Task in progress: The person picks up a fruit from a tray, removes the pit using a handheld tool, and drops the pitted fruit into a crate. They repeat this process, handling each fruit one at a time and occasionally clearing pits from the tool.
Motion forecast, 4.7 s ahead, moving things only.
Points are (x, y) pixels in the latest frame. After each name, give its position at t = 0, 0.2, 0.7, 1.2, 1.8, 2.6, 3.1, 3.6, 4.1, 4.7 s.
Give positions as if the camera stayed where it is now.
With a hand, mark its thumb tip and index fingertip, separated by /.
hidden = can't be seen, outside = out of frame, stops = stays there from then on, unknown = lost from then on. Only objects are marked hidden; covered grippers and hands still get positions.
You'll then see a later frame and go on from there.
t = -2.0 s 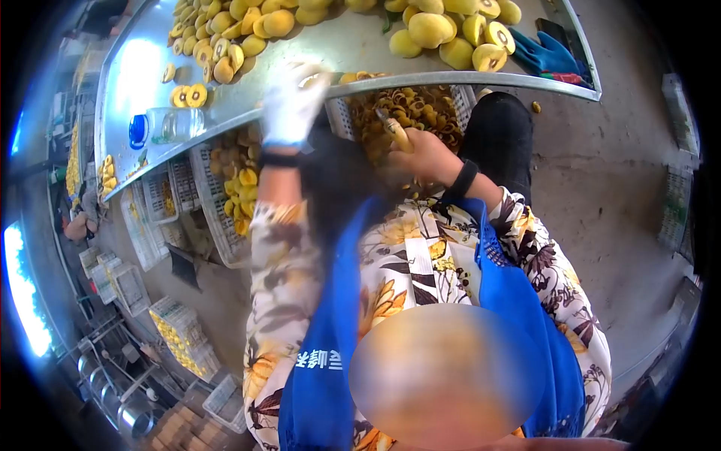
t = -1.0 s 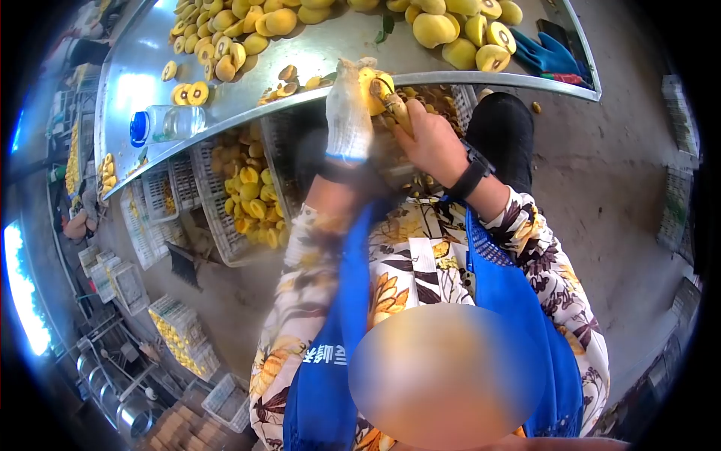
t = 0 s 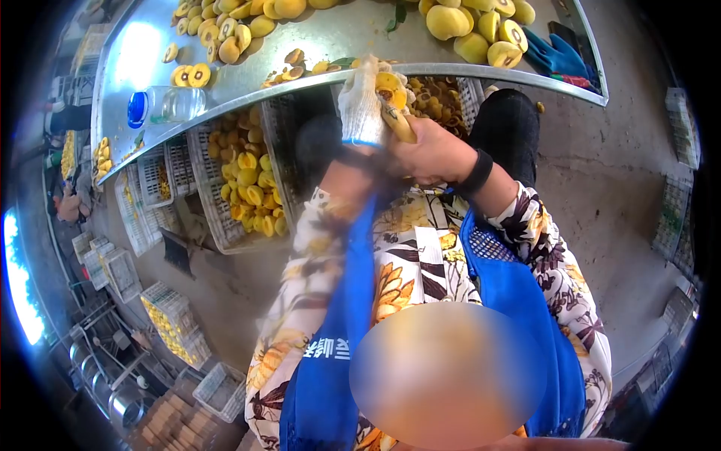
wooden-handled pitting tool: (393, 117) (402, 132) (393, 75) (391, 106) (506, 100) (548, 78) (447, 64) (417, 96) (402, 114) (384, 120)
yellow peach half: (389, 90) (356, 84) (312, 114) (272, 146) hidden hidden hidden hidden hidden hidden
yellow peach half: (446, 21) (446, 21) (446, 21) (446, 21) (463, 19) (499, 47) (413, 89) (397, 77) (393, 94) (381, 95)
left hand: (366, 59)/(385, 68) (332, 61)/(359, 67) (365, 75)/(367, 70) (256, 127)/(262, 125) (477, 33)/(453, 1) (517, 71)/(495, 20) (389, 66)/(418, 75) (365, 68)/(375, 55) (367, 68)/(387, 64) (352, 63)/(369, 70)
right hand: (393, 148)/(396, 149) (408, 170)/(407, 168) (385, 92)/(397, 86) (398, 121)/(405, 116) (491, 112)/(506, 93) (532, 81)/(526, 80) (434, 85)/(446, 62) (413, 117)/(429, 107) (399, 135)/(414, 124) (384, 144)/(393, 133)

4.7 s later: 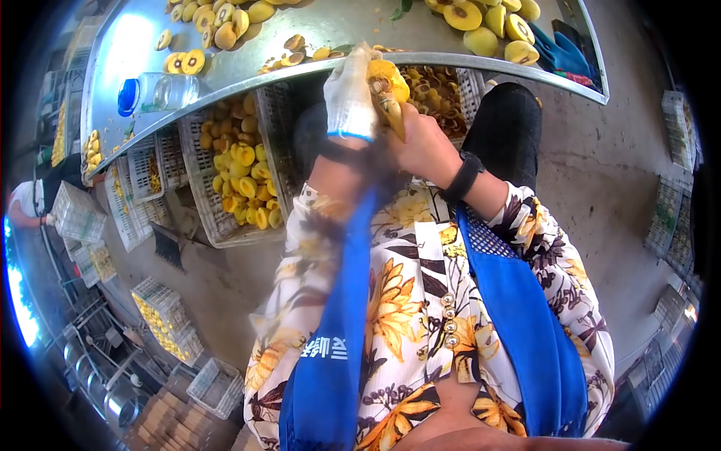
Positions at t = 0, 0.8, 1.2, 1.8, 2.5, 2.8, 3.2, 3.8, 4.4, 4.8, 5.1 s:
wooden-handled pitting tool: (390, 108) (380, 115) (381, 115) (409, 120) (457, 95) (496, 94) (469, 62) (401, 104) (401, 110) (392, 119) (381, 118)
yellow peach half: (388, 82) (378, 87) (383, 86) (342, 79) hidden hidden hidden hidden hidden hidden hidden
yellow peach half: (462, 15) (462, 15) (462, 15) (462, 15) (462, 15) (452, 34) (426, 83) (375, 94) (379, 91) (389, 89) (362, 87)
left hand: (360, 48)/(376, 57) (345, 48)/(371, 61) (357, 45)/(379, 64) (297, 65)/(329, 57) (442, 21)/(417, 2) (465, 14)/(456, 12) (440, 108)/(441, 70) (339, 61)/(366, 66) (358, 59)/(375, 64) (364, 56)/(379, 66) (321, 56)/(357, 63)
right hand: (389, 133)/(398, 122) (374, 142)/(377, 145) (375, 148)/(374, 151) (413, 135)/(416, 128) (445, 113)/(452, 107) (480, 104)/(482, 100) (454, 71)/(441, 69) (397, 125)/(416, 114) (391, 134)/(400, 120) (387, 152)/(387, 146) (386, 152)/(384, 154)

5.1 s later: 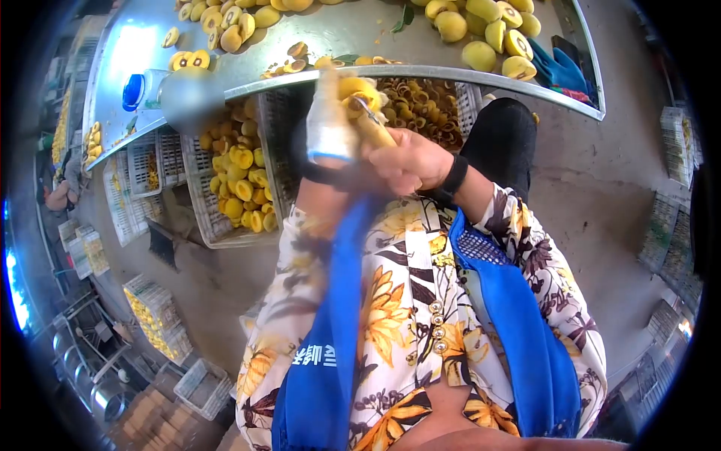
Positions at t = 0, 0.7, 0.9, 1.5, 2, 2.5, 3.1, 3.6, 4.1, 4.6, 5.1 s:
wooden-handled pitting tool: (373, 127) (435, 120) (465, 126) (423, 97) (410, 119) (397, 118) (394, 124) (413, 118) (469, 113) (424, 79) (409, 102)
yellow peach half: (449, 26) (431, 43) (425, 49) (403, 72) (398, 92) (393, 91) (376, 77) hidden hidden hidden hidden
left hand: (320, 66)/(354, 74) (453, 34)/(466, 30) (460, 38)/(473, 28) (378, 48)/(397, 48) (393, 64)/(405, 70) (381, 57)/(394, 68) (352, 53)/(384, 64) (226, 115)/(220, 118) (456, 2)/outside (376, 50)/(400, 56) (369, 62)/(382, 58)
right hand: (377, 161)/(374, 162) (425, 140)/(436, 132) (453, 138)/(462, 130) (418, 117)/(433, 109) (405, 139)/(416, 126) (388, 142)/(389, 141) (389, 159)/(385, 151) (411, 134)/(422, 126) (455, 120)/(465, 108) (404, 92)/(423, 75) (406, 121)/(422, 114)

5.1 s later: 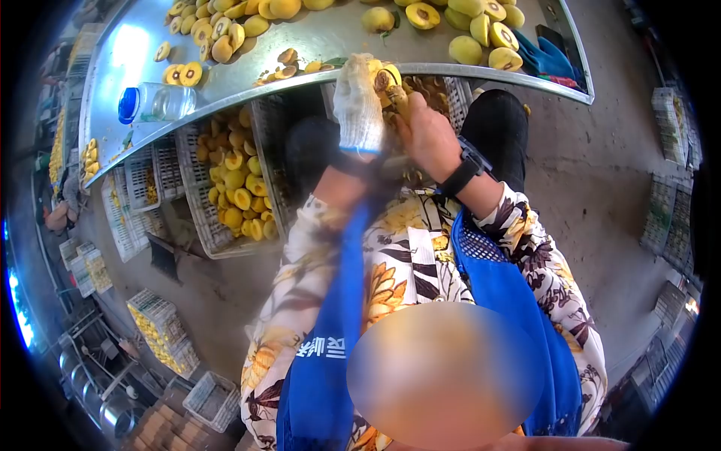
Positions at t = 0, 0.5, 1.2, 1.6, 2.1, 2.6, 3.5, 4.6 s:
wooden-handled pitting tool: (399, 100) (391, 102) (394, 110) (384, 119) (385, 110) (396, 119) (394, 94) (377, 131)
yellow peach half: (377, 19) (377, 19) (377, 19) (377, 19) (377, 19) (377, 19) (377, 63) (257, 118)
left hand: (356, 63)/(369, 59) (354, 60)/(368, 57) (364, 59)/(380, 60) (363, 61)/(381, 70) (363, 55)/(382, 64) (263, 64)/(246, 61) (342, 45)/(369, 44) (236, 105)/(257, 105)
right hand: (397, 119)/(412, 111) (392, 125)/(403, 113) (388, 128)/(399, 115) (383, 138)/(385, 133) (382, 146)/(382, 141) (392, 139)/(399, 137) (392, 113)/(404, 103) (380, 159)/(374, 157)

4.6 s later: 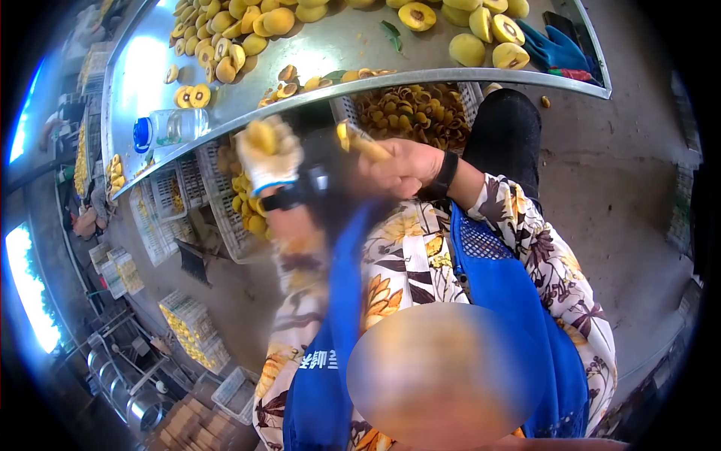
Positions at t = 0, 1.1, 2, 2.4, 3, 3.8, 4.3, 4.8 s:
wooden-handled pitting tool: (366, 147) (458, 61) (391, 115) (390, 123) (380, 135) (486, 112) (430, 81) (424, 91)
yellow peach half: (417, 16) (423, 59) (382, 85) (381, 95) (339, 90) hidden hidden hidden
yellow peach half: (466, 50) (466, 50) (466, 50) (466, 50) (466, 50) (414, 68) (368, 88) (381, 94)
left hand: (241, 127)/(259, 127) (422, 65)/(408, 34) (350, 69)/(370, 70) (352, 66)/(377, 75) (309, 80)/(342, 74) (475, 49)/(461, 32) (329, 53)/(381, 74) (354, 78)/(375, 65)
right hand: (370, 175)/(366, 172) (434, 70)/(442, 63) (391, 138)/(401, 125) (389, 140)/(394, 130) (382, 169)/(377, 163) (466, 124)/(472, 117) (411, 103)/(424, 69) (408, 107)/(418, 75)

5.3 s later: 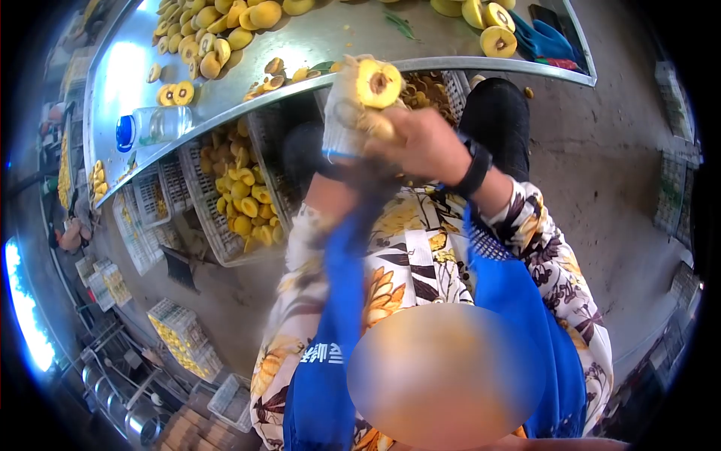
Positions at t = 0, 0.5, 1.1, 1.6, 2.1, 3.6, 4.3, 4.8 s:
wooden-handled pitting tool: (377, 124) (394, 101) (385, 113) (381, 123) (381, 121) hidden (469, 67) (446, 89)
yellow peach half: (498, 42) (498, 42) (498, 42) (498, 42) (498, 42) (498, 37) (411, 81) (396, 105)
left hand: (354, 64)/(376, 60) (330, 63)/(357, 56) (338, 66)/(360, 65) (359, 65)/(374, 72) (361, 63)/(382, 72) (507, 29)/(496, 6) (365, 43)/(415, 47) (352, 67)/(403, 73)
right hand: (373, 146)/(380, 125) (384, 120)/(406, 111) (378, 132)/(387, 123) (379, 142)/(380, 137) (375, 153)/(379, 154) (518, 123)/(528, 111) (443, 84)/(459, 60) (423, 108)/(439, 80)

